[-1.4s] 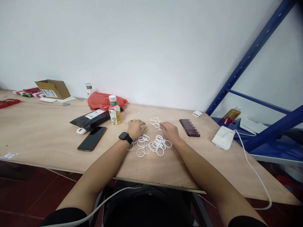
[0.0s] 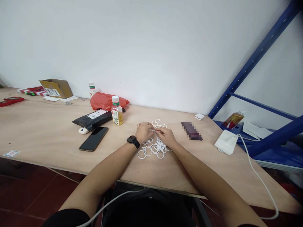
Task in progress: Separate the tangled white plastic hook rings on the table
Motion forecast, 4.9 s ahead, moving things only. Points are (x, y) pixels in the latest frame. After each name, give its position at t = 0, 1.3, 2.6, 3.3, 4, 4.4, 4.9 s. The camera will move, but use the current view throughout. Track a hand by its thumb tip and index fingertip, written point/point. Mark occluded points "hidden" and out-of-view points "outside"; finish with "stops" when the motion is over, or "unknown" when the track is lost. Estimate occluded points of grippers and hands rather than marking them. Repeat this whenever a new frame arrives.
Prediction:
white plastic hook ring: (154, 131) (156, 130) (159, 127) (159, 127) hidden hidden hidden
white plastic hook ring: hidden hidden (149, 139) (149, 138) (155, 132) stops
left hand: (153, 131)/(154, 130) (157, 130)/(157, 130) (149, 134)/(147, 135) (148, 134)/(147, 135) (155, 131)/(153, 132) (156, 132)/(156, 132) (155, 129)/(156, 130)

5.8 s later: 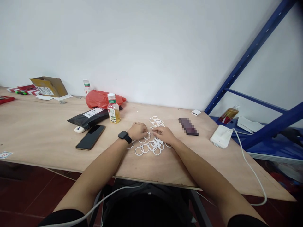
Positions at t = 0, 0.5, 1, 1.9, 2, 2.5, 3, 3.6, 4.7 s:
white plastic hook ring: (147, 136) (152, 131) (151, 131) hidden hidden hidden hidden hidden hidden
white plastic hook ring: hidden hidden hidden (146, 131) (147, 130) (152, 131) (153, 130) (154, 128) hidden
white plastic hook ring: hidden hidden hidden (144, 139) (144, 139) (144, 139) (144, 139) (143, 136) (155, 127)
left hand: (146, 133)/(147, 133) (152, 129)/(153, 129) (153, 129)/(153, 130) (145, 127)/(146, 127) (148, 126)/(148, 127) (153, 129)/(152, 129) (154, 127)/(154, 128) (144, 133)/(145, 134) (155, 135)/(154, 131)
right hand: (154, 133)/(152, 130) (153, 129)/(153, 129) (153, 129)/(153, 130) (153, 129)/(151, 127) (152, 129)/(150, 126) (153, 127)/(152, 127) (155, 126)/(153, 127) (157, 126)/(154, 126) (158, 124)/(157, 122)

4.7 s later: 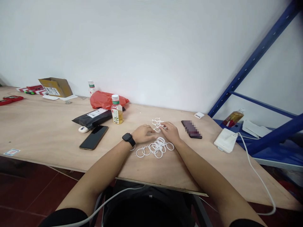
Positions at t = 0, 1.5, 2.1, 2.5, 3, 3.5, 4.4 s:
white plastic hook ring: hidden (157, 132) (156, 130) (156, 132) (161, 127) hidden hidden
left hand: (157, 138)/(156, 133) (155, 132)/(153, 132) (157, 136)/(154, 136) (156, 130)/(155, 131) (155, 132)/(158, 131) (154, 134)/(154, 135) (157, 134)/(156, 132)
right hand: (160, 126)/(160, 125) (158, 133)/(157, 134) (159, 129)/(156, 128) (158, 130)/(156, 129) (163, 125)/(160, 124) (160, 130)/(157, 129) (158, 131)/(155, 130)

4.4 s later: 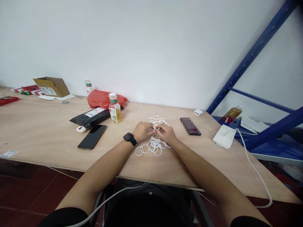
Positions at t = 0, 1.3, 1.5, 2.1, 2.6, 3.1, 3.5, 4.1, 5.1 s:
white plastic hook ring: hidden hidden (155, 138) (155, 137) (157, 131) (157, 129) (165, 124) hidden hidden
white plastic hook ring: hidden hidden hidden hidden (167, 143) (167, 143) (167, 143) (162, 137) (156, 131)
left hand: (156, 132)/(155, 130) (154, 126)/(152, 127) (148, 129)/(149, 126) (153, 136)/(153, 137) (156, 131)/(155, 129) (155, 127)/(154, 127) (154, 132)/(154, 130) (154, 135)/(154, 136) (157, 130)/(156, 131)
right hand: (157, 129)/(154, 128) (158, 128)/(155, 127) (161, 129)/(158, 129) (158, 135)/(157, 136) (158, 129)/(158, 131) (154, 132)/(153, 125) (162, 124)/(162, 121) (161, 133)/(160, 134) (157, 130)/(156, 130)

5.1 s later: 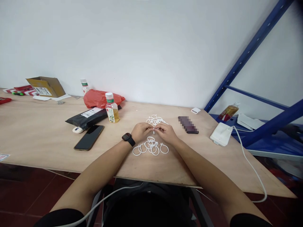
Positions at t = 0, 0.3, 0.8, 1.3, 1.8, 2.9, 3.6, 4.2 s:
white plastic hook ring: hidden hidden (152, 140) (152, 133) (154, 128) hidden hidden hidden
left hand: (155, 129)/(154, 130) (155, 127)/(155, 129) (149, 125)/(150, 122) (149, 132)/(153, 131) (153, 129)/(153, 126) (146, 135)/(149, 133) (144, 131)/(147, 131) (145, 129)/(150, 129)
right hand: (155, 129)/(154, 130) (156, 128)/(154, 129) (155, 138)/(150, 139) (154, 135)/(153, 136) (158, 126)/(156, 128) (155, 135)/(148, 134) (151, 140)/(151, 137) (152, 135)/(151, 136)

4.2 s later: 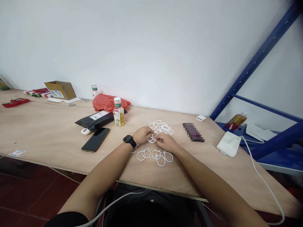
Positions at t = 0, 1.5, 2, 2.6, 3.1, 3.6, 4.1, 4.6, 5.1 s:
white plastic hook ring: (153, 137) (162, 132) hidden hidden hidden hidden hidden hidden hidden
white plastic hook ring: hidden (152, 145) (153, 140) (157, 136) (160, 132) hidden hidden hidden hidden
white plastic hook ring: hidden (136, 142) (136, 142) (136, 142) (136, 142) (144, 137) (154, 137) (156, 136) (165, 131)
left hand: (150, 134)/(154, 134) (153, 129)/(153, 129) (154, 137)/(155, 138) (158, 138)/(159, 134) (141, 135)/(141, 135) (144, 135)/(145, 134) (156, 135)/(156, 134) (156, 134)/(157, 134) (135, 145)/(135, 138)
right hand: (157, 141)/(155, 141) (163, 129)/(161, 127) (157, 138)/(154, 137) (158, 136)/(157, 137) (162, 132)/(160, 131) (159, 135)/(157, 134) (158, 134)/(155, 133) (159, 134)/(157, 134) (163, 130)/(162, 128)

